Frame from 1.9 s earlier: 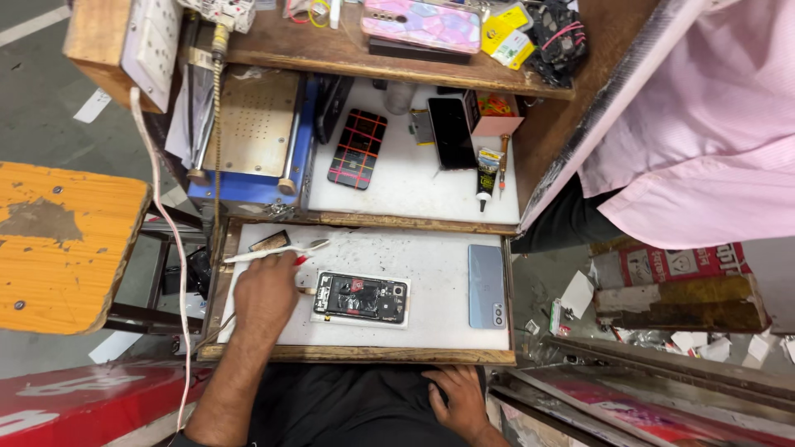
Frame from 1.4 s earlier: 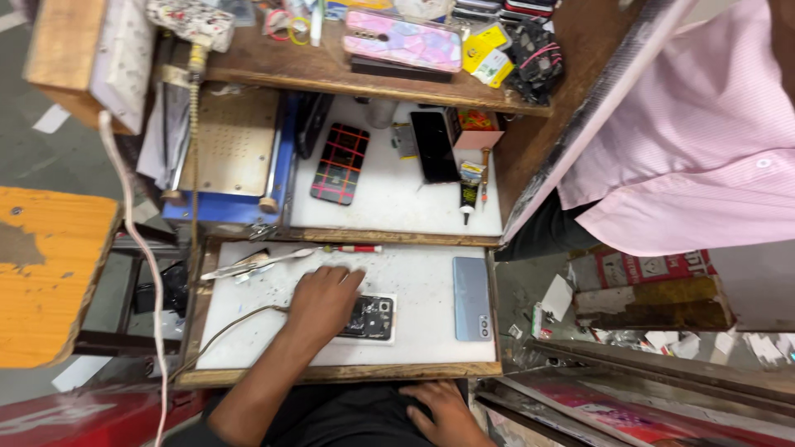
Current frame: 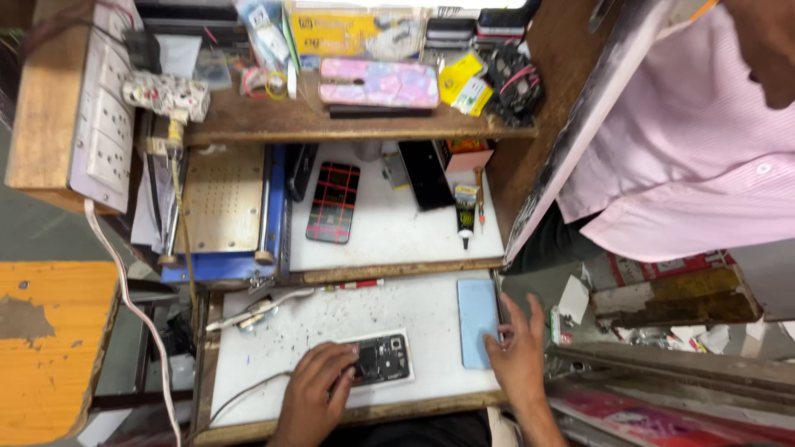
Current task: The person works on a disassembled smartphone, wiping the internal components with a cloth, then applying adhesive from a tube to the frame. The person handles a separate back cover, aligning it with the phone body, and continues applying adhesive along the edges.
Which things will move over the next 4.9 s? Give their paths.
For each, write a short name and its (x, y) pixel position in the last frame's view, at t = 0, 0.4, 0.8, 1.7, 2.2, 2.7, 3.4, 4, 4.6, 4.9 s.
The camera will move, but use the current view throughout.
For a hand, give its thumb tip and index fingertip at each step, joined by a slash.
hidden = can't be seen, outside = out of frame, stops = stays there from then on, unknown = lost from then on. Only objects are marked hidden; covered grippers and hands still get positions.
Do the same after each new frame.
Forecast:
light blue phone back cover with black inner side: (478, 323) (468, 320) (469, 319) (458, 325) (347, 312) (369, 334) (401, 356) (401, 358) (407, 359) (439, 352)
left hand: (350, 374)/(351, 358) (358, 378)/(359, 366) (358, 377)/(360, 365) (368, 361)/(370, 345) (353, 344)/(359, 342) (367, 364)/(377, 359) (391, 388)/(390, 378) (395, 389)/(390, 389) (399, 393)/(396, 388) (280, 319)/(287, 276)
right hand: (481, 340)/(500, 298) (455, 341)/(466, 293) (454, 343)/(454, 288) (467, 327)/(479, 288) (423, 340)/(408, 331) (397, 374)/(389, 346) (417, 357)/(415, 357) (422, 362)/(415, 349) (427, 358)/(421, 354) (456, 343)/(446, 341)

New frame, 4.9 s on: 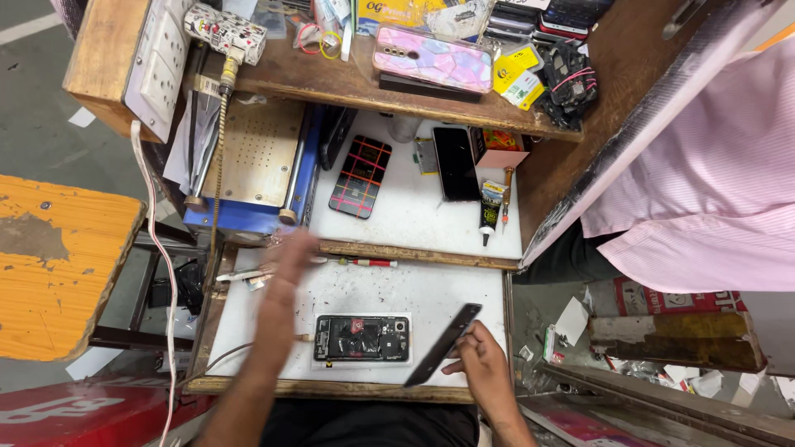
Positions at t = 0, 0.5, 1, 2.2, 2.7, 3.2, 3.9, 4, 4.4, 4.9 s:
light blue phone back cover with black inner side: (443, 345) (459, 335) (410, 350) (336, 337) (249, 283) (437, 314) (413, 346) (413, 346) (413, 353) (417, 274)
left hand: (294, 286)/(305, 245) (353, 312)/(340, 264) (417, 370)/(417, 334) (338, 343)/(356, 327) (276, 306)/(280, 275) (438, 334)/(469, 313) (405, 364)/(410, 332) (405, 366)/(411, 334) (406, 370)/(417, 344) (421, 270)/(439, 270)
right hand: (460, 339)/(450, 336) (469, 339)/(464, 325) (427, 352)/(421, 334) (632, 335)/(670, 345) (400, 389)/(392, 369) (454, 353)/(447, 336) (431, 346)/(435, 323) (435, 345)/(435, 328) (425, 363)/(427, 338) (448, 353)/(439, 338)

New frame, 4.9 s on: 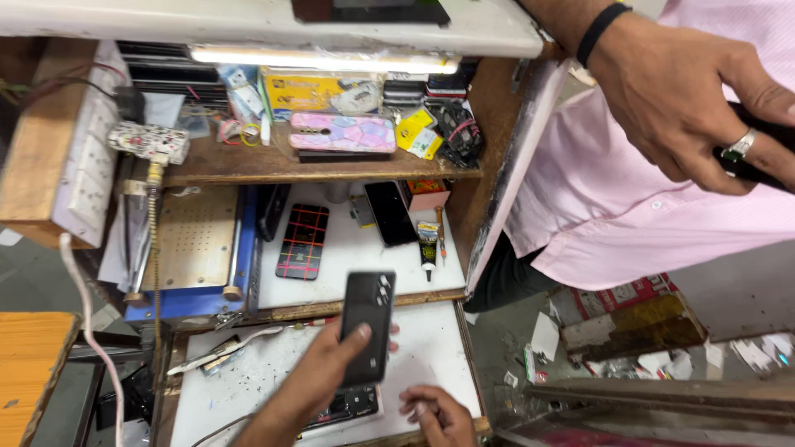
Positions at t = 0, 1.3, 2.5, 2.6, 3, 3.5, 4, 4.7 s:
light blue phone back cover with black inner side: (366, 328) (394, 404) (362, 405) (358, 406) (339, 409) (350, 407) (343, 408) (348, 403)
left hand: (368, 324)/(387, 320) (391, 420)/(395, 399) (356, 418)/(366, 398) (353, 419)/(362, 395) (338, 423)/(344, 407) (345, 421)/(353, 399) (339, 421)/(348, 406) (345, 413)/(348, 395)
right hand: (420, 400)/(410, 387) (410, 394)/(399, 385) (398, 275)/(420, 246) (386, 276)/(408, 248) (392, 347)/(394, 314) (414, 352)/(425, 316) (463, 337)/(487, 307) (515, 278)/(516, 269)

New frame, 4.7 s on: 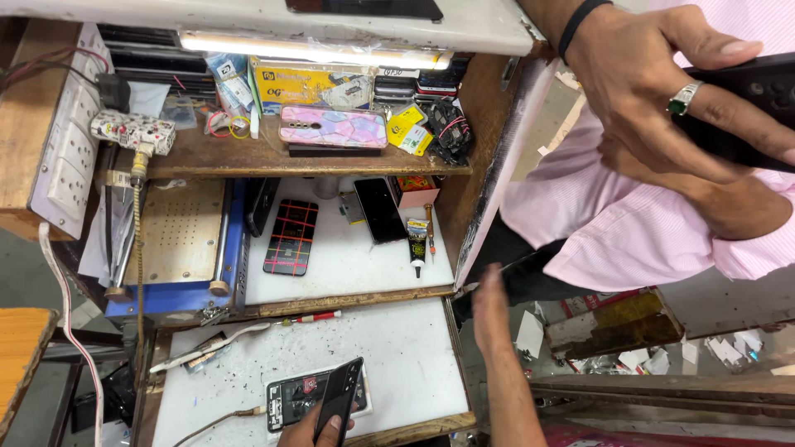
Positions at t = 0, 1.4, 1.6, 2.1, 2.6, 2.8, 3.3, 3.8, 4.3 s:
light blue phone back cover with black inner side: (339, 400) (358, 410) (359, 410) (362, 413) (367, 413) (371, 415) (368, 418) (361, 410) outside
left hand: (336, 410)/(339, 392) (355, 419)/(360, 403) (356, 419)/(362, 408) (358, 420)/(365, 407) (366, 420)/(374, 412) (368, 420)/(377, 408) (365, 421)/(374, 413) (357, 414)/(368, 406) outside/(234, 421)
right hand: (506, 276)/(506, 268) (372, 390)/(360, 384) (373, 396)/(361, 386) (378, 400)/(369, 380) (386, 406)/(376, 377) (389, 400)/(378, 377) (385, 408)/(376, 376) (379, 425)/(370, 373) outside

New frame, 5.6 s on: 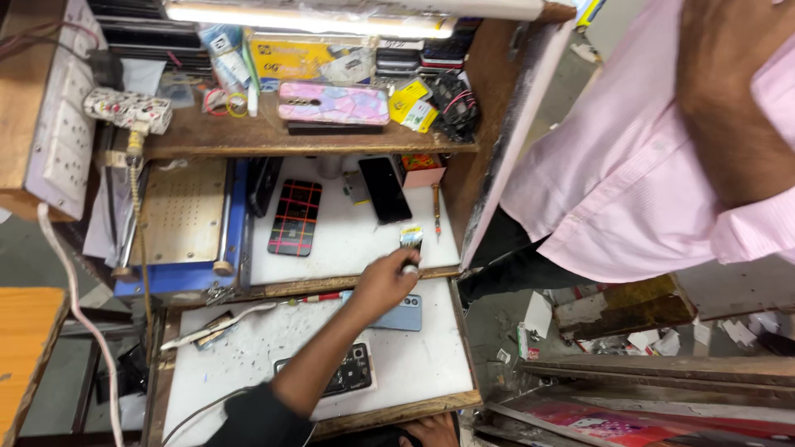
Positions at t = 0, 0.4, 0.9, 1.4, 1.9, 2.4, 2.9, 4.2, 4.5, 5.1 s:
black and yellow adhesive tube: (410, 246) (367, 402) outside (315, 445) (321, 433) (296, 427) (311, 418) (219, 397) (239, 386) (256, 376)
small black tube cap: hidden hidden hidden hidden (352, 422) (395, 392) (390, 401) (446, 346) stops
left hand: (412, 280)/(414, 262) (357, 445)/(347, 423) outside/(327, 435) outside/(308, 437) (306, 446)/(314, 425) (275, 430)/(291, 419) (289, 421)/(307, 414) (214, 411)/(213, 396) (234, 397)/(228, 383) (251, 390)/(246, 376)
right hand: (386, 423)/(384, 407) (375, 423)/(360, 402) outside/(343, 442) (361, 433)/(358, 444) (365, 429)/(360, 420) (408, 402)/(406, 396) (403, 396)/(397, 391) (439, 346)/(448, 338) (442, 336)/(449, 348) (442, 337)/(445, 337)

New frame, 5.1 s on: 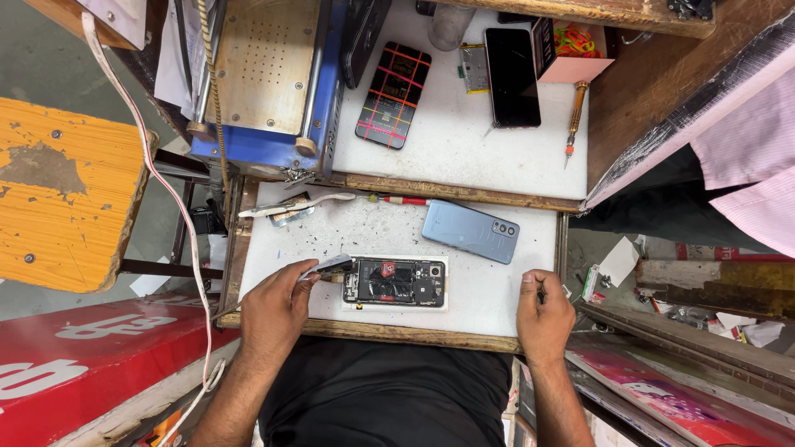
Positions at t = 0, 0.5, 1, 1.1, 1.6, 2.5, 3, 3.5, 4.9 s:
black and yellow adhesive tube: (325, 268) (323, 267) (324, 268) (322, 265) (320, 273) (322, 285) (319, 295) (320, 304) (329, 308)
left hand: (317, 278)/(313, 262) (314, 277)/(310, 261) (311, 277)/(308, 262) (310, 278)/(307, 262) (308, 283)/(303, 268) (303, 301)/(303, 280) (301, 311)/(300, 289) (302, 317)/(302, 296) (308, 322)/(310, 301)

